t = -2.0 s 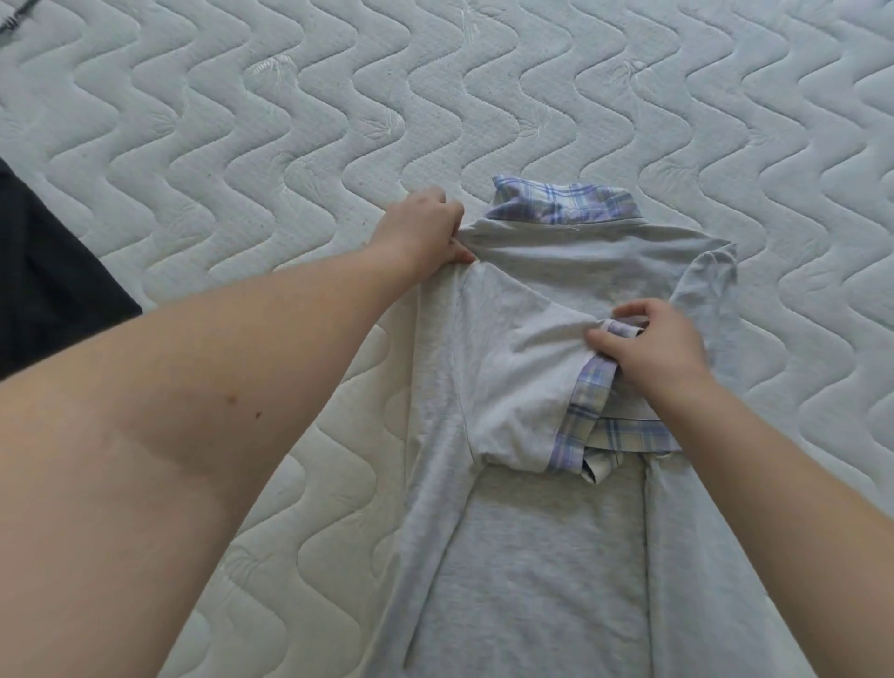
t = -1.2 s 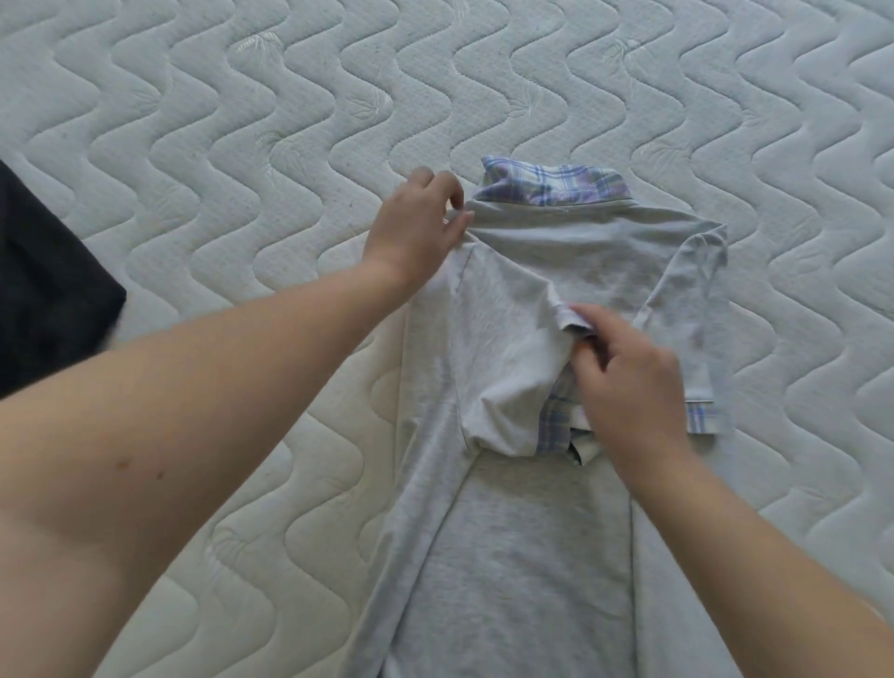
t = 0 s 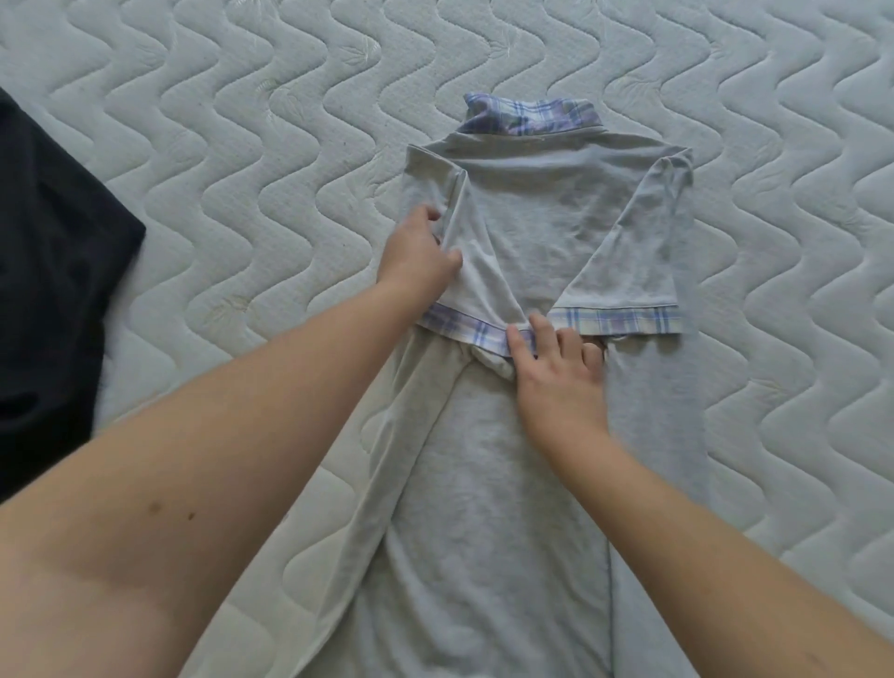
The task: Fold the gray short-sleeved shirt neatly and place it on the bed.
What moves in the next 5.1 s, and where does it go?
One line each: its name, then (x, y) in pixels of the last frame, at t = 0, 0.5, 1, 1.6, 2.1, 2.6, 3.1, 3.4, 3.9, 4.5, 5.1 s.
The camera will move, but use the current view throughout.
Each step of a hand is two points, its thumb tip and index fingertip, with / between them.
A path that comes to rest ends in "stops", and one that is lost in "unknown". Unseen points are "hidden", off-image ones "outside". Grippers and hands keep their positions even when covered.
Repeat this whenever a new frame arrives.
gray shirt with plaid collar: (538, 398) (537, 403) (550, 410) (543, 402) (543, 405) (538, 424) (545, 420) (544, 418) (545, 407) (542, 404) (545, 393)
left hand: (453, 247)/(436, 216) (394, 458)/(378, 461) (404, 556)/(383, 544) (405, 642)/(384, 635) (405, 649)/(406, 654) outside/(382, 641) outside outside outside (449, 496)/(445, 430) (449, 349)/(453, 330)
right hand: (535, 366)/(515, 318) (417, 417)/(442, 399) (460, 423)/(476, 413) (448, 580)/(449, 581) (456, 674)/(460, 637) outside/(456, 677) outside outside (472, 620)/(496, 631) (472, 373)/(477, 378) (504, 320)/(509, 299)

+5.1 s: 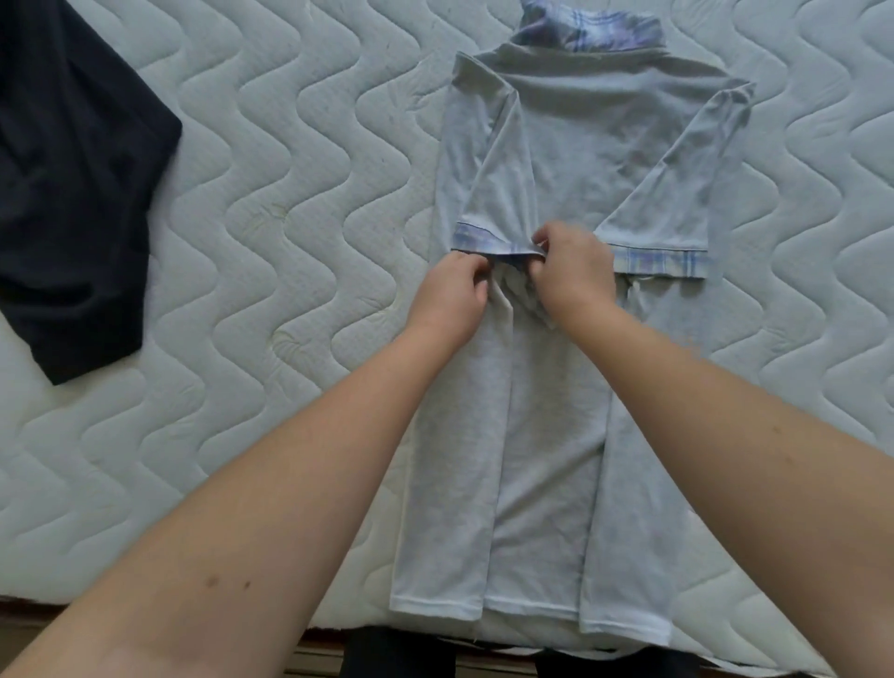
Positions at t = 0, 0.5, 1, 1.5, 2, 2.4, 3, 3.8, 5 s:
gray shirt with plaid collar: (566, 328) (568, 326) (565, 327) (570, 330) (568, 331) (574, 330) (568, 333) (581, 340) (574, 336)
left hand: (479, 279)/(484, 262) (504, 294)/(500, 250) (480, 140)/(464, 159) (484, 149)/(485, 159) (506, 112)/(495, 119) (502, 214)/(504, 180) (520, 465)/(495, 413) (428, 596)/(406, 556) (415, 561)/(400, 545)
right hand: (534, 255)/(541, 236) (529, 204)/(545, 183) (533, 259)/(516, 203) (569, 267)/(553, 223) (570, 279)/(552, 231) (603, 324)/(623, 272) (581, 510)/(609, 462) (662, 630)/(663, 602) (482, 591)/(492, 593)

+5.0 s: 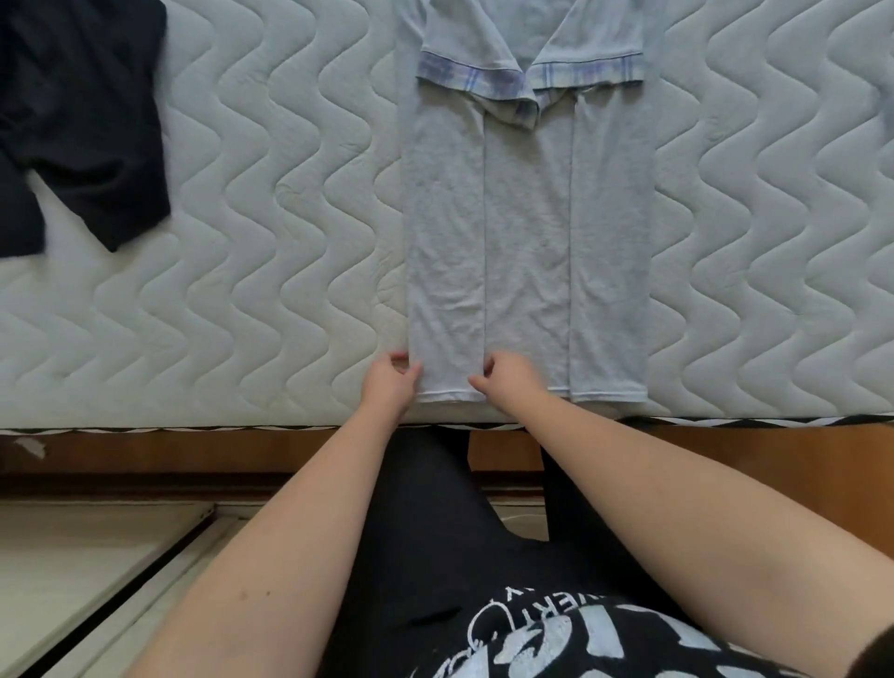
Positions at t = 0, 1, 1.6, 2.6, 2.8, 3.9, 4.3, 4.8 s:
gray shirt with plaid collar: (529, 147) (528, 149) (528, 148) (532, 153) (534, 148) (580, 125) (610, 135) (549, 373)
left hand: (419, 364)/(407, 359) (420, 372)/(416, 367) (419, 244)/(407, 241) (432, 203)/(410, 198) (434, 273)/(417, 269) (423, 380)/(430, 361) (391, 374)/(421, 356) (411, 503)/(400, 467)
right hand: (474, 375)/(483, 379) (486, 274)/(491, 281) (490, 213)/(495, 222) (506, 176)/(519, 164) (598, 245)/(636, 222) (736, 366)/(747, 343) (820, 347)/(827, 318) (785, 507)/(784, 482)

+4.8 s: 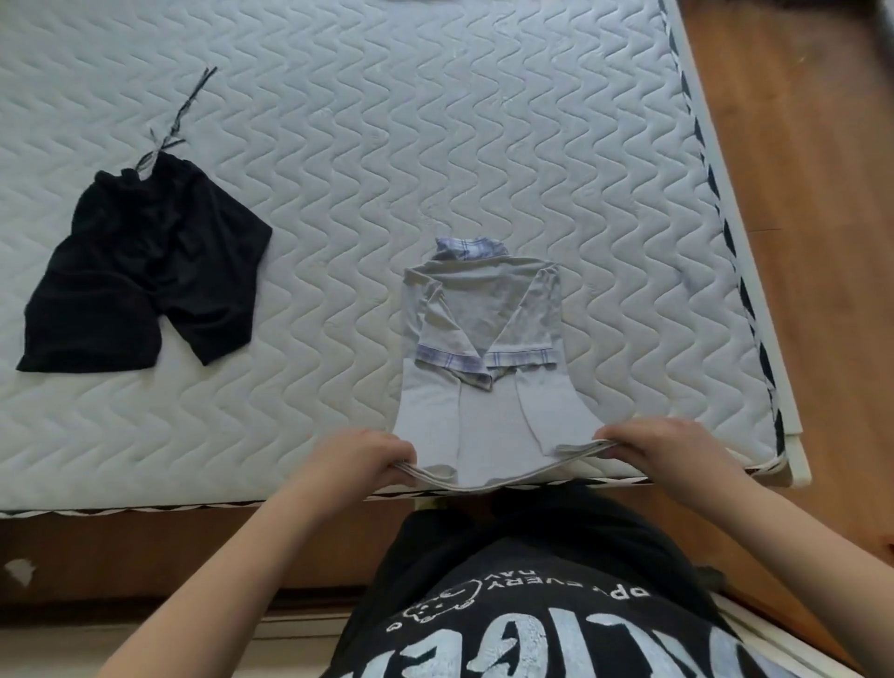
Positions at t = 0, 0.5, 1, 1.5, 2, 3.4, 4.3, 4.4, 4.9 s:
gray shirt with plaid collar: (486, 394) (505, 367) (486, 318) (484, 330) (481, 325) (483, 285) (483, 272) stops
left hand: (418, 470)/(411, 458) (436, 374)/(444, 371) (438, 282)/(437, 282) (429, 285)/(425, 275) (422, 278)/(410, 273) (428, 252)/(418, 246) (421, 359)/(429, 335) (424, 363)/(428, 336) (423, 273)/(409, 279)
right hand: (603, 453)/(601, 441) (588, 362)/(585, 350) (535, 267)/(533, 266) (523, 269)/(526, 264) (524, 266)/(528, 261) (545, 244)/(551, 245) (552, 342)/(541, 325) (547, 358)/(540, 328) (546, 277)/(575, 273)

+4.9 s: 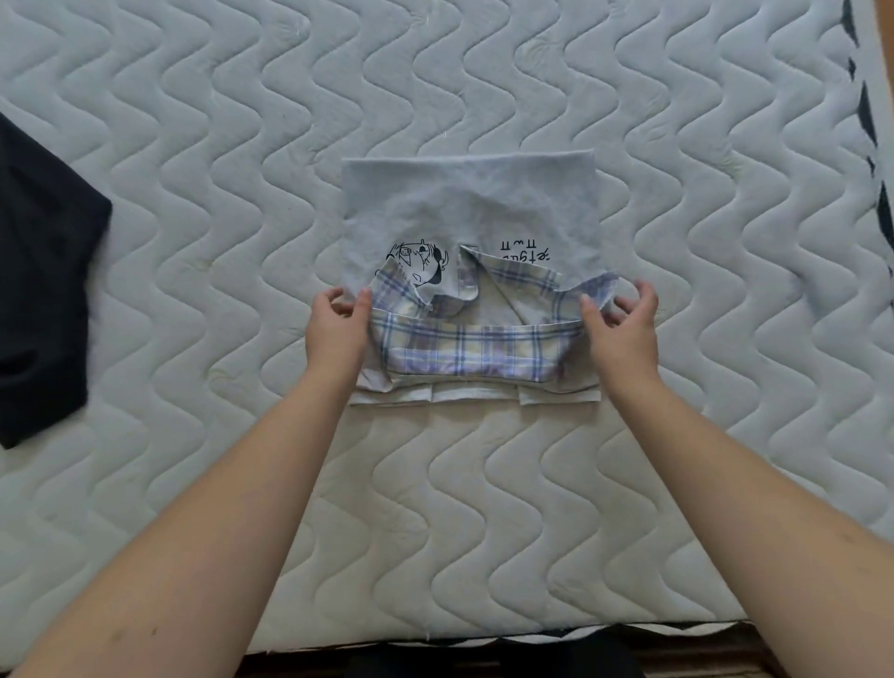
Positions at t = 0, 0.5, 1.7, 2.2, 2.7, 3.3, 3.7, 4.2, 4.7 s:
left hand: (367, 289)/(345, 292) (427, 334)/(427, 319) (432, 337)/(451, 325) (444, 378)/(454, 331) (449, 383)/(445, 393) (460, 339)/(419, 320) (410, 359)/(418, 323) (408, 364)/(401, 373) (395, 360)/(397, 353)
right hand: (583, 298)/(630, 285) (546, 291)/(551, 287) (512, 355)/(525, 326) (549, 379)/(535, 380) (554, 402)/(548, 395) (497, 410)/(502, 348) (526, 333)/(542, 369) (536, 354)/(556, 381) (571, 357)/(564, 351)

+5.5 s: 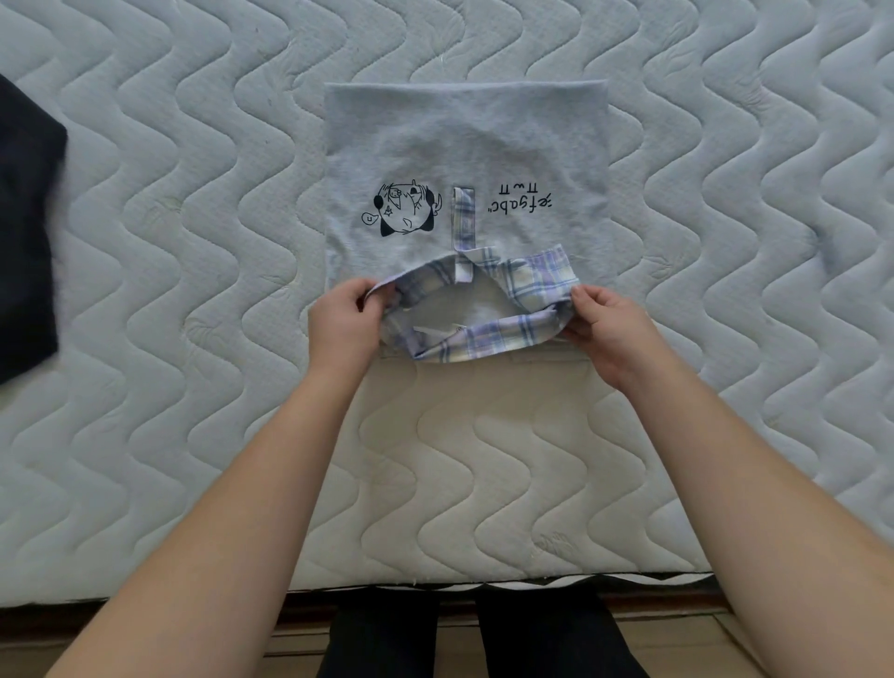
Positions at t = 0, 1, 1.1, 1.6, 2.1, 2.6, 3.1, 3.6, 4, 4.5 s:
left hand: (384, 284)/(392, 295) (420, 304)/(401, 296) (432, 334)/(405, 305) (381, 290)/(365, 276) (431, 317)/(432, 288) (384, 290)/(380, 300) (371, 337)/(383, 332) (432, 309)/(430, 278) (434, 288)/(414, 255) (515, 293)/(499, 250)
right hand: (569, 291)/(555, 293) (429, 268)/(451, 284) (431, 257)/(454, 282) (436, 335)/(444, 312) (476, 323)/(485, 311) (495, 320)/(510, 313) (518, 344)/(518, 339) (550, 283)/(570, 259) (502, 287)/(508, 286) (551, 312)/(560, 322)

